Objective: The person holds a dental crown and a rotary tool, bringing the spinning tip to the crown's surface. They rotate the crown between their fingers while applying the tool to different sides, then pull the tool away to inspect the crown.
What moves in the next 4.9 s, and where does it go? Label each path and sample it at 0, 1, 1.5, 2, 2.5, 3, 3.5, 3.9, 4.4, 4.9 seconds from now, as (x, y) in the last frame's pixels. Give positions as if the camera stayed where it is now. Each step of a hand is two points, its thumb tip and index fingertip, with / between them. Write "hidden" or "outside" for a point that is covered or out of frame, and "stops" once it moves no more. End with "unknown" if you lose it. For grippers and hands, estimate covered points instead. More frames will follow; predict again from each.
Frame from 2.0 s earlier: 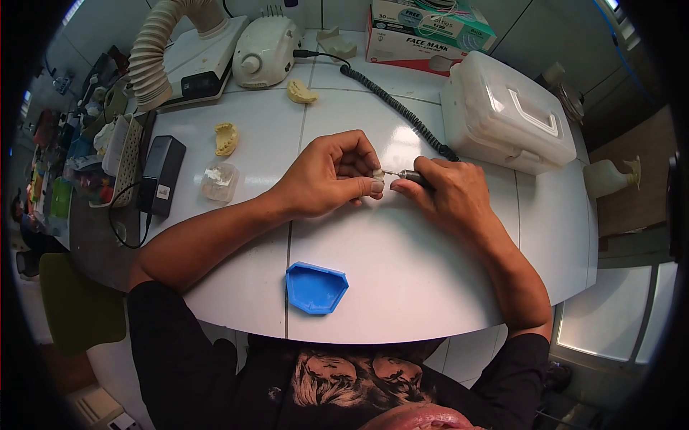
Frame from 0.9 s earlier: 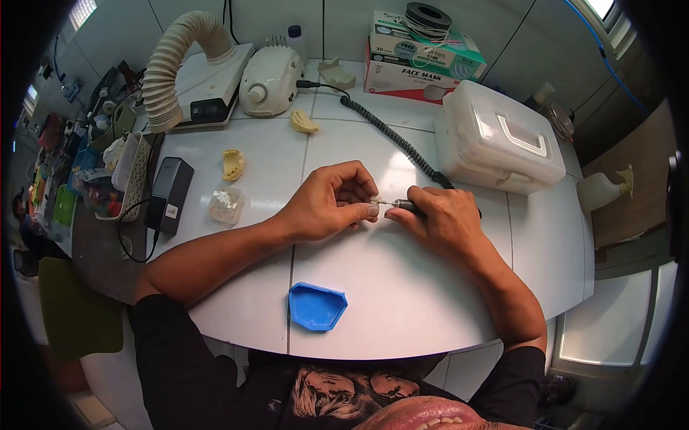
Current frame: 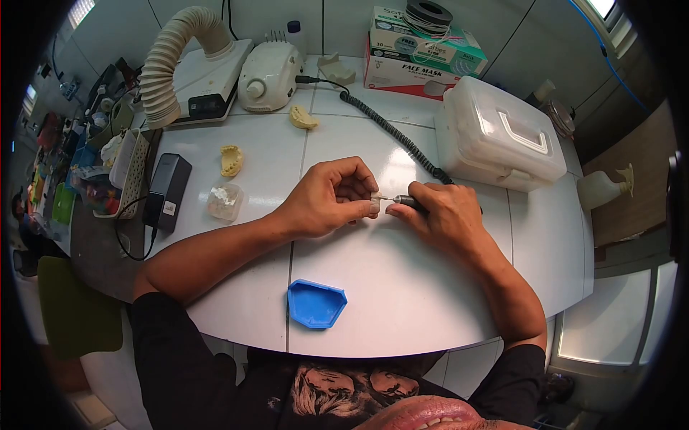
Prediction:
rotary tool handpiece with coiled cord: (415, 203) (417, 200) (416, 200) (415, 201) (416, 201) (416, 202) (427, 194) stops
left hand: (377, 211)/(372, 193) (374, 208)/(375, 191) (374, 208)/(375, 192) (373, 204)/(374, 189) (375, 207)/(372, 191) (375, 208)/(371, 191) (374, 203)/(374, 184) (374, 200)/(375, 181) (347, 161)/(352, 157) (351, 188)/(355, 181)
right hand: (389, 211)/(422, 209) (391, 208)/(423, 207) (391, 209)/(423, 209) (391, 208)/(423, 208) (390, 209)/(423, 208) (389, 213)/(422, 209) (401, 200)/(430, 199) stops

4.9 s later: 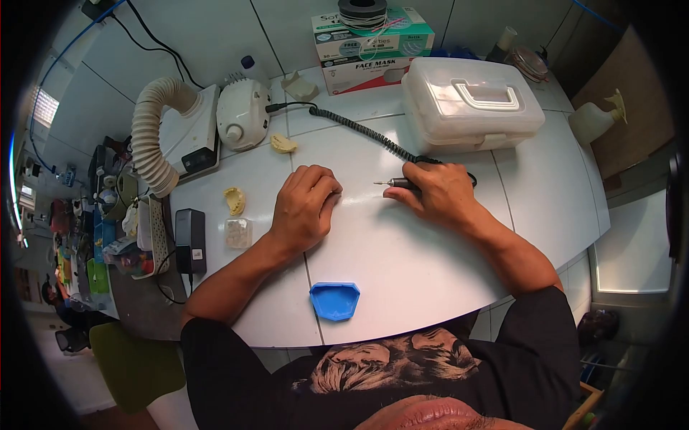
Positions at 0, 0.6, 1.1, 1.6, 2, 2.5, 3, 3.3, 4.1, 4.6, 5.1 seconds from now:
small white dental crown: hidden (349, 189) (343, 193) (337, 197) (333, 200) (323, 194) hidden hidden (362, 173) (361, 184) (356, 178)
rotary tool handpiece with coiled cord: (407, 184) (405, 182) (404, 182) (403, 182) (404, 182) (404, 182) (343, 211) (360, 184) (383, 162) stops
left hand: (337, 197)/(337, 191) (344, 193)/(352, 184) (353, 212)/(352, 206) (347, 203)/(343, 208) (342, 196)/(344, 205) (297, 158)/(347, 160) (276, 161)/(347, 156) (296, 173)/(340, 155) (322, 176)/(323, 195) (339, 188)/(333, 196) (322, 179)/(318, 211)
right hand: (387, 196)/(414, 184) (385, 194)/(415, 184) (385, 193)/(415, 184) (385, 193)/(415, 184) (385, 194)/(415, 184) (385, 193)/(414, 183) (345, 209)/(341, 196) (349, 188)/(347, 177) (363, 178)/(384, 178) (362, 188)/(374, 188) (357, 186)/(374, 191)

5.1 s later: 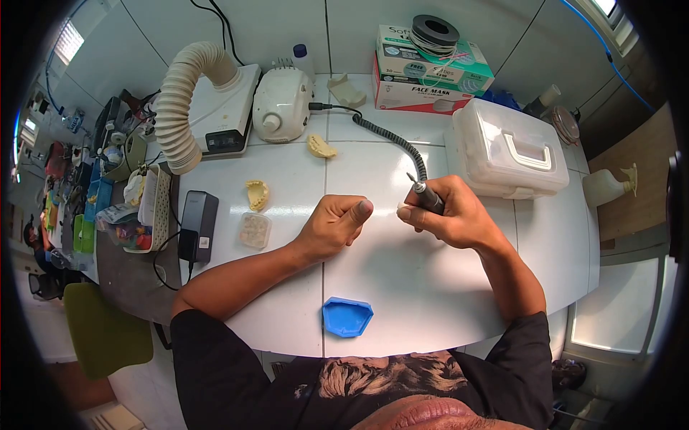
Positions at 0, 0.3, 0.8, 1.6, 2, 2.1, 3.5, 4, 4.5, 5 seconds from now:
small white dental crown: (402, 206) (398, 214) (398, 214) (403, 206) (404, 204) (404, 204) (400, 226) (397, 232) (394, 237) (414, 268)
rotary tool handpiece with coiled cord: (430, 198) (424, 202) (422, 203) (426, 195) (427, 194) (428, 194) (446, 227) (443, 235) (443, 248) (435, 288)
left hand: (368, 199)/(352, 229) (372, 201)/(361, 224) (372, 206)/(354, 234) (376, 206)/(359, 232) (380, 217)/(373, 221) (379, 219)/(375, 218) (401, 237)/(405, 219) (396, 244)/(400, 229) (399, 250)/(397, 234) (412, 273)/(408, 265)
right hand: (403, 215)/(415, 222) (398, 224)/(411, 225) (397, 225)/(407, 227) (400, 214)/(411, 221) (401, 212)/(413, 218) (402, 213)/(414, 219) (429, 234)/(448, 226) (429, 239)/(445, 235) (415, 254)/(438, 237) (417, 282)/(424, 283)

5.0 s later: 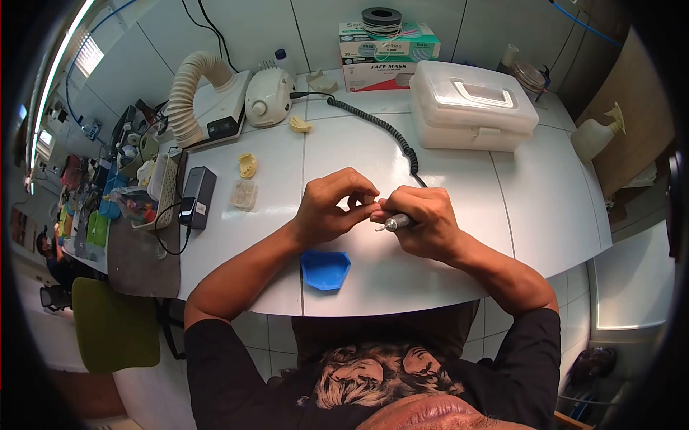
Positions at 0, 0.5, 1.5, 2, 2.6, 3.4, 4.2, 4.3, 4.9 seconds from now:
small white dental crown: (378, 200) (365, 192) (378, 200) (354, 168) (361, 175) (363, 183) stops
rotary tool handpiece with coiled cord: (404, 220) (411, 223) (418, 231) (433, 220) (418, 184) (404, 187) stops
left hand: (379, 208)/(370, 195) (374, 203)/(368, 188) (387, 206)/(382, 197) (368, 177)/(357, 165) (361, 188)/(363, 171) (362, 194)/(361, 179) stops
right hand: (385, 217)/(390, 214) (384, 216)/(372, 177) (380, 214)/(391, 207) (405, 201)/(413, 201) (395, 198)/(424, 185) (398, 190)/(413, 189) stops

